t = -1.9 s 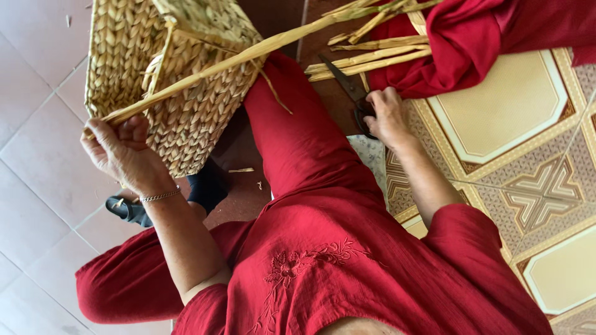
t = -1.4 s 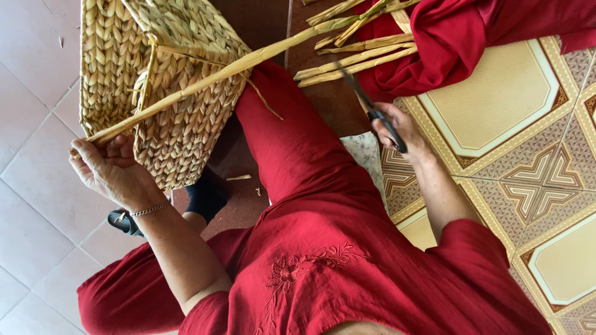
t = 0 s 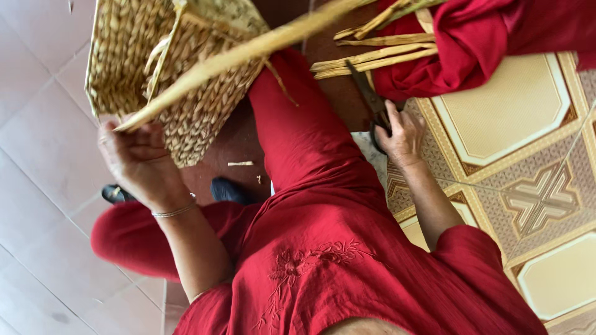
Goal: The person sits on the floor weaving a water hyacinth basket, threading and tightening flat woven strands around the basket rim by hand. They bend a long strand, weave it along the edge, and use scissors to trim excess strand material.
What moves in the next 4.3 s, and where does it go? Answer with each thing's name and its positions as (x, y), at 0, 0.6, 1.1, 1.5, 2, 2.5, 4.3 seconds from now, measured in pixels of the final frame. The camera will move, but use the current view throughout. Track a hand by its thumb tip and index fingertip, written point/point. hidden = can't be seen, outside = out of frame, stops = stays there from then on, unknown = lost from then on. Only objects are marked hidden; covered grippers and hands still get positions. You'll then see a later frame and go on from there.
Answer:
black scissors: (372, 104) (303, 128) (176, 171) stops
long dried hyacinth strand: (242, 53) (238, 141) (220, 143) (222, 152) (233, 163) (248, 166) (159, 183)
left hand: (101, 132)/(110, 124) (176, 136)/(183, 118) (207, 141)/(204, 129) (206, 145)/(191, 124) (214, 145)/(197, 126) (226, 146)/(209, 129) (80, 255)/(79, 243)
right hand: (377, 130)/(388, 103) (256, 135)/(253, 127) (220, 145)/(223, 141) (211, 147)/(209, 137) (210, 143)/(207, 142) (234, 138)/(235, 137) (453, 13)/(446, 21)

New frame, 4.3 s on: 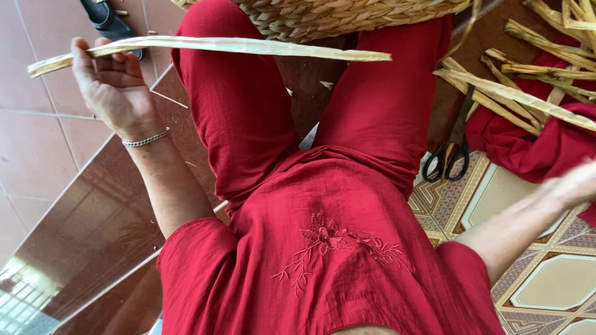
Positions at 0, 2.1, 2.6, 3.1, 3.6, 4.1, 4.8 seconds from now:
long dried hyacinth strand: (214, 44) (472, 80) (445, 75) (441, 83) (447, 81) (475, 56) (494, 77)
left hand: (74, 58)/(79, 42) (365, 123)/(365, 134) (383, 122)/(374, 125) (372, 120)/(373, 121) (377, 130)/(372, 123) (393, 118)/(383, 115) (351, 119)/(351, 117)

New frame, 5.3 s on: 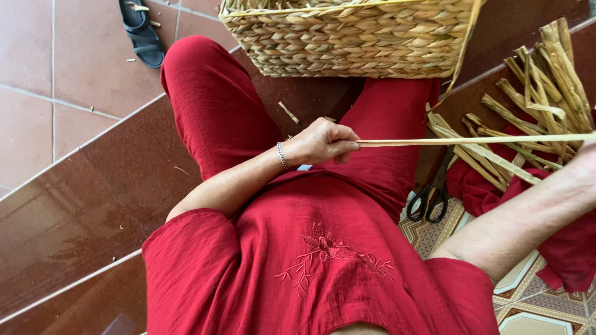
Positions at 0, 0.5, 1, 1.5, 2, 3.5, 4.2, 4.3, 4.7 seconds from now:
woven water hyacinth basket: (349, 37) (345, 36) (345, 39) (349, 30) hidden (359, 29) stops
long dried hyacinth strand: (475, 140) (498, 100) (519, 63) (471, 68) (477, 64) (429, 66) (443, 101) (450, 108) (453, 107)
left hand: (355, 147)/(356, 146) outside (339, 1)/(341, 7) (363, 0)/outside unknown

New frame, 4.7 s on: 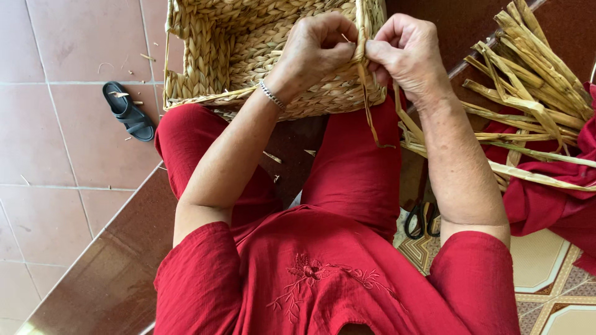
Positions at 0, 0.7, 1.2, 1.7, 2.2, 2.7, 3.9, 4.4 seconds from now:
long dried hyacinth strand: (397, 98) (388, 100) (405, 99) (419, 105) (419, 109) (375, 49) (363, 86) (321, 109)
left hand: (352, 45)/(353, 41) (352, 48)/(353, 42) (357, 47)/(354, 45) (338, 45)/(337, 44) (343, 66)/(341, 60) (359, 54)/(349, 46) (364, 74)/(360, 51) (349, 57)/(349, 39)
right hand: (366, 43)/(374, 47) (369, 44)/(372, 43) (366, 42)/(372, 38) (369, 45)/(376, 44) (363, 46)/(373, 46) (377, 52)/(383, 49) (347, 112)/(355, 104) (353, 81)/(391, 41)

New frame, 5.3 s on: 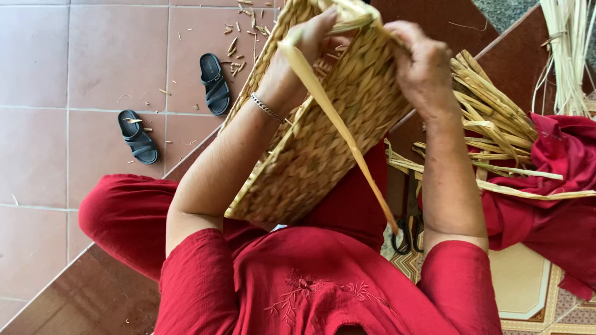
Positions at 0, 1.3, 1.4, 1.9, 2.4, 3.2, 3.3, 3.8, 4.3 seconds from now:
woven water hyacinth basket: (312, 112) (316, 124) (318, 125) (318, 126) (318, 133) (316, 131) (316, 130) (323, 128) (323, 129)
long dried hyacinth strand: (335, 121) (287, 33) (288, 37) (273, 33) (301, 56) (325, 47) (331, 35) (387, 96) (385, 119)
left hand: (330, 17)/(348, 32) (208, 14)/outside (210, 19)/outside (217, 16)/(245, 26) (372, 71)/(371, 56) (376, 71)/(375, 61) (375, 67)/(378, 59) (385, 63)/(383, 60) (380, 65)/(387, 44)
right hand: (386, 39)/(382, 27) (401, 63)/(407, 62) (401, 65)/(403, 66) (392, 77)/(402, 73) (389, 82)/(402, 77) (389, 81)/(396, 75) (385, 76)/(391, 74) (412, 162)/(415, 163) (419, 217)/(413, 217)

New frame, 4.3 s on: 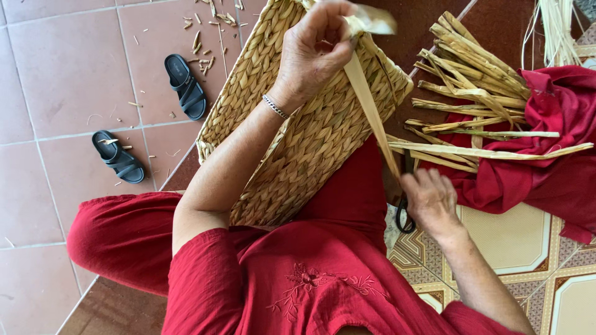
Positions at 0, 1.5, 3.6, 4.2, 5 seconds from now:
long dried hyacinth strand: (365, 93) (379, 136) hidden (291, 41) (293, 40)
left hand: (350, 38)/(353, 14) (347, 52)/(341, 45) unknown
right hand: (413, 183)/(407, 184) (369, 124)/(377, 131) (360, 60)/(364, 29) (356, 69)/(367, 35) (356, 73)/(367, 36)

